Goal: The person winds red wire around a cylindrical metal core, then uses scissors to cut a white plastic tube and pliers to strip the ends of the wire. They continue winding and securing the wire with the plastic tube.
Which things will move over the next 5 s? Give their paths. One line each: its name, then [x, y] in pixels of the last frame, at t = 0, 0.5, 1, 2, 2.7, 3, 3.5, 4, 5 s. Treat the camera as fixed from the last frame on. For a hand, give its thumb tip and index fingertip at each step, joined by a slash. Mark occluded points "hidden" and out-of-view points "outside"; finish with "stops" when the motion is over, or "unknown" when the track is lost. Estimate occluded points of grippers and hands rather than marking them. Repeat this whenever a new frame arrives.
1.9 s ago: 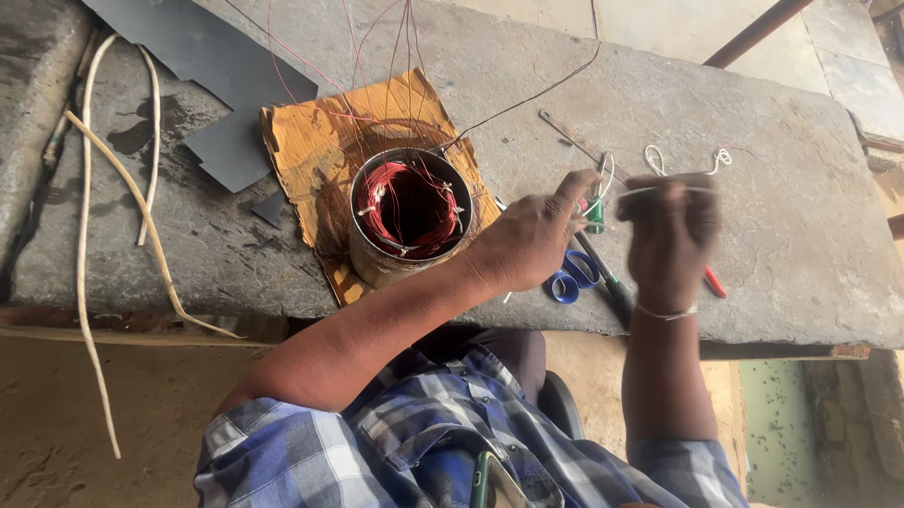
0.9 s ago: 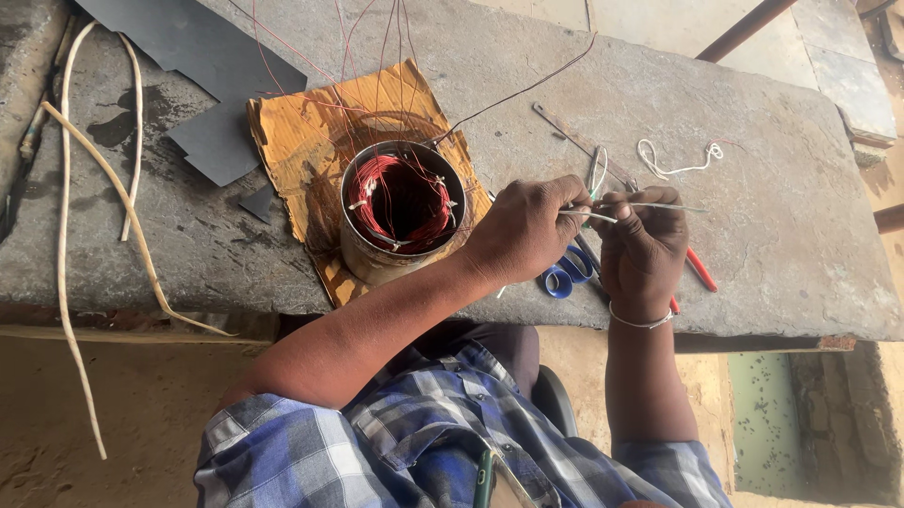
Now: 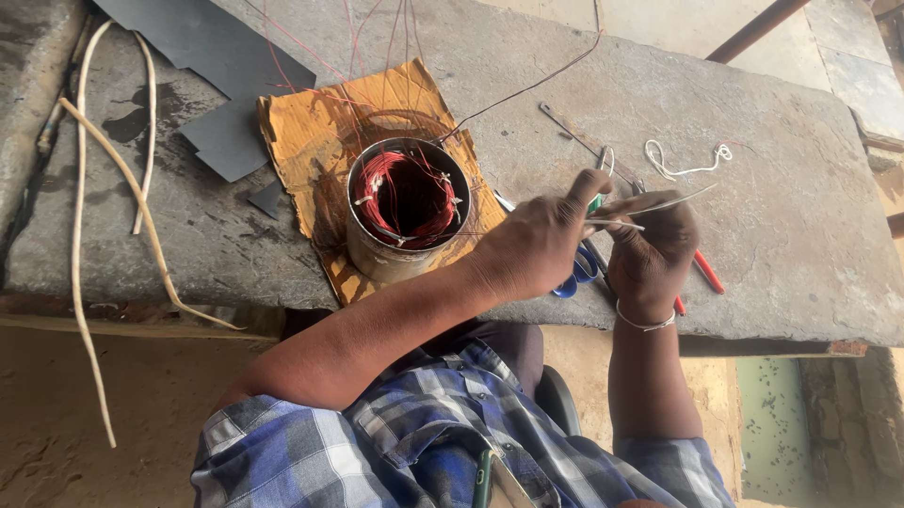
green-cased smartphone: [499, 481] [499, 481] [499, 481] [499, 481] [499, 481] [499, 481] [491, 459] [522, 299] [758, 246]
thin white plastic tube: [667, 203] [631, 212] [572, 199] hidden hidden hidden hidden hidden hidden
white plastic tube: [614, 223] [536, 226] [469, 234] [511, 225] [541, 55] hidden hidden hidden hidden
left hand: [593, 225]/[608, 182] [507, 224]/[531, 206] [439, 233]/[460, 212] [459, 201]/[501, 190] [504, 86]/[514, 69] [498, 66]/[509, 57] [512, 74]/[497, 85] unknown
right hand: [614, 223]/[627, 213] [589, 217]/[598, 214] [520, 206]/[532, 198] [469, 245]/[454, 212] [590, 174]/[578, 179] [560, 395]/[469, 431] [573, 396]/[502, 438] [601, 294]/[510, 282] [813, 274]/[746, 232]

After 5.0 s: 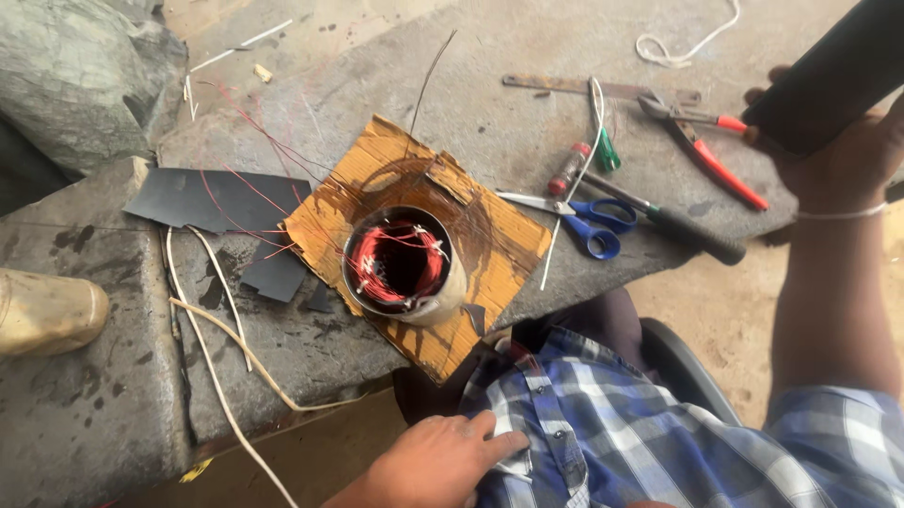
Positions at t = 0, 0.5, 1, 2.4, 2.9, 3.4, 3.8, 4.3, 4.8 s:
green-cased smartphone: [836, 78] [744, 53] [700, 19] [637, 271] outside outside stops
white plastic tube: hidden [493, 413] [457, 395] hidden hidden [380, 402] [256, 15] [270, 83] [158, 56]
left hand: [464, 484]/[520, 439] [460, 420]/[493, 393] [431, 407]/[463, 376] [457, 442]/[475, 406] [469, 458]/[481, 412] [370, 398]/[388, 366] [296, 76]/[285, 49] [291, 118]/[274, 103] [207, 85]/[233, 88]
right hand: outside/[804, 77] [697, 73]/[691, 44] [704, 26]/[678, 12] [713, 240]/[591, 263] outside [519, 138]/[513, 100] [334, 89]/[337, 69] [298, 136]/[294, 129] [274, 120]/[285, 128]

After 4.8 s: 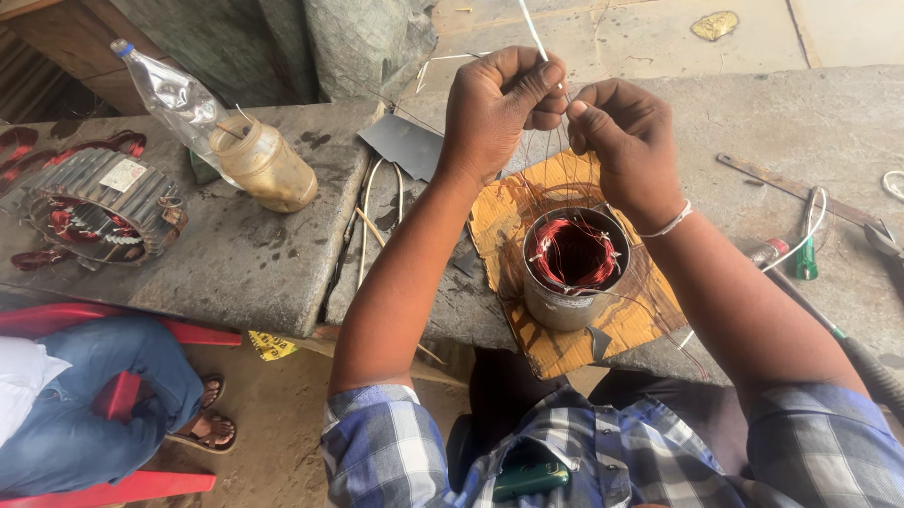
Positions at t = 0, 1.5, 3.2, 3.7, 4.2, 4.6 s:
white plastic tube: [535, 35] [626, 143] hidden hidden hidden [627, 250]
left hand: [557, 64]/[560, 75] [596, 188]/[597, 182] unknown
right hand: [575, 107]/[574, 117] [624, 177]/[619, 159] unknown

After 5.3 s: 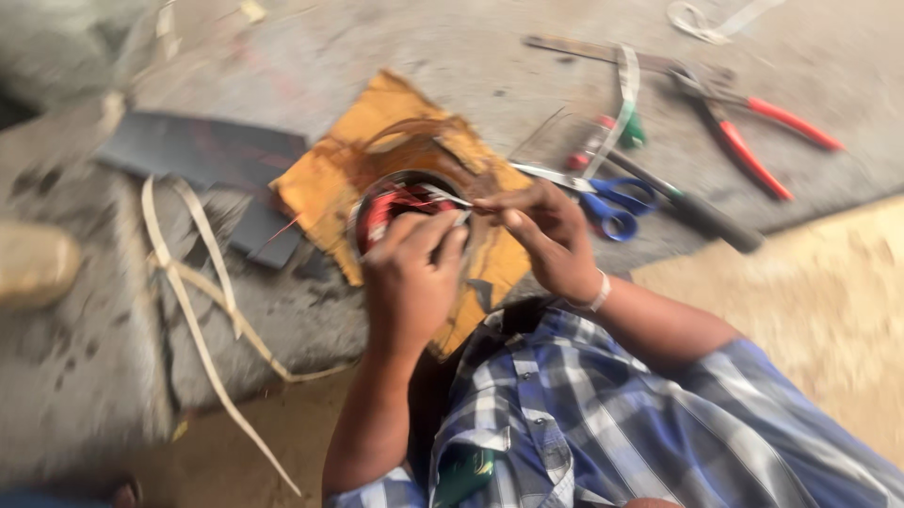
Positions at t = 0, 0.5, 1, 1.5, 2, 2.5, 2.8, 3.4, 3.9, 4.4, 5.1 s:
blue-handled scissors: [593, 193] [593, 193] [574, 207] [576, 248] [547, 291] [552, 319] [545, 309] [540, 254] [520, 320] [495, 304] [531, 303]
white plastic tube: [449, 198] [442, 180] stops
left hand: [458, 229]/[452, 214] [463, 291]/[473, 280] [454, 300]/[472, 287] [454, 303]/[471, 290] [467, 300]/[483, 293] [463, 304]/[482, 297] [460, 304]/[480, 296] [460, 309]/[477, 300] [460, 308]/[474, 296] [458, 296]/[468, 289] [467, 293]/[470, 280]
right hand: [511, 220]/[505, 209] [550, 191]/[551, 175] [534, 172]/[537, 159] [568, 213]/[551, 193] [517, 306]/[509, 283] [512, 333]/[514, 310] [510, 324]/[509, 303] [503, 308]/[508, 294] [524, 314]/[521, 290] [492, 304]/[517, 280] [541, 302]/[536, 276]

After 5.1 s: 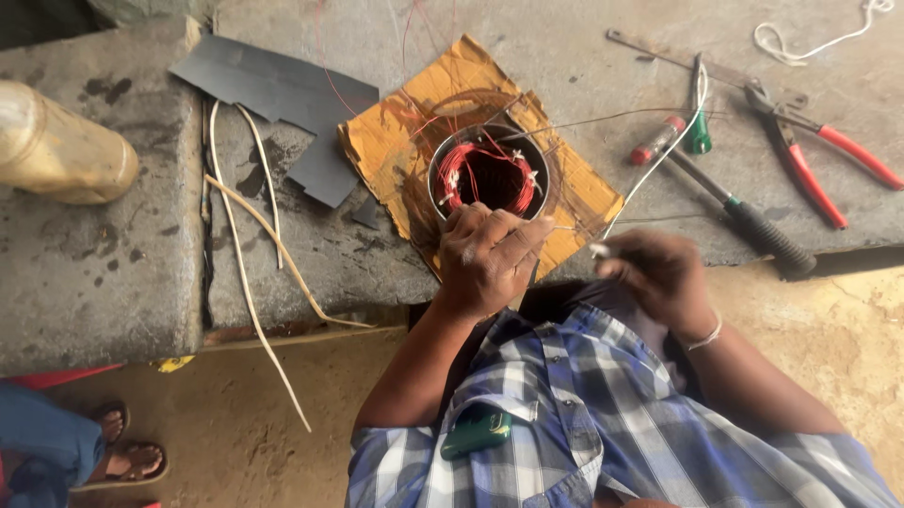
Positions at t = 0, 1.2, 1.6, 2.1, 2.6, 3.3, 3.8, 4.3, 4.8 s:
blue-handled scissors: [607, 254] [584, 265] [638, 210] [632, 194] [655, 210] [578, 265] [600, 267] [576, 271] [584, 243]
right hand: [602, 267]/[602, 242] [582, 257]/[580, 228] [593, 253]/[582, 229] [593, 246]/[572, 235] [597, 247]/[589, 229] [580, 252]/[568, 217] [587, 259]/[586, 233] [571, 242]/[589, 225] [564, 263]/[580, 241]

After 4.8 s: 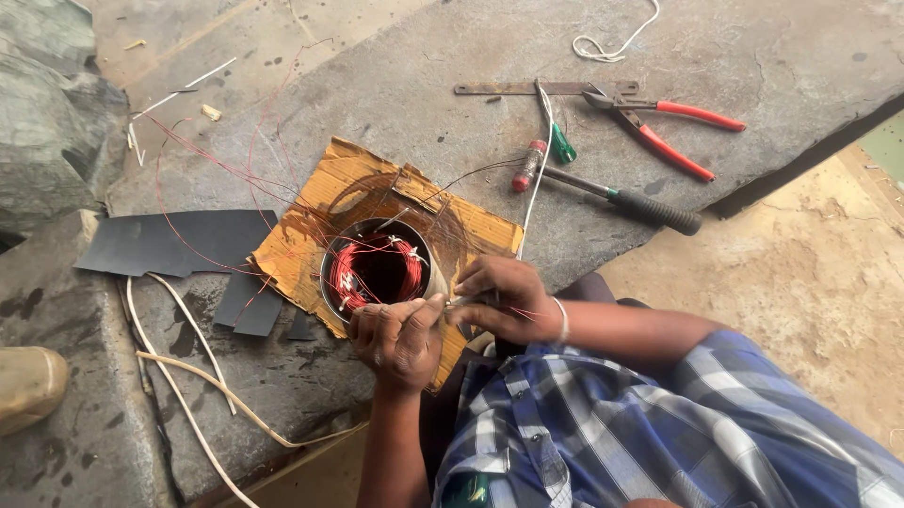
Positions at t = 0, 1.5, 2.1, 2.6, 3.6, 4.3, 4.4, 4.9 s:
blue-handled scissors: [477, 301] [517, 253] [490, 270] [527, 255] [486, 286] [509, 267] [529, 248] [533, 216]
thin white plastic tube: [444, 303] hidden [446, 292] [450, 286] [453, 295] [449, 300] [447, 295] [464, 305]
left hand: [433, 298]/[440, 298] [449, 286]/[445, 276] [447, 297]/[441, 285] [447, 296]/[442, 286] [446, 297]/[446, 288] [444, 301]/[444, 290] [446, 302]/[442, 292] [459, 302]/[451, 298]
right hand: [467, 326]/[472, 301] [517, 259]/[504, 247] [498, 280]/[486, 256] [519, 272]/[505, 247] [477, 307]/[491, 286] [502, 283]/[493, 265] [496, 278]/[481, 262] [501, 279]/[477, 266]

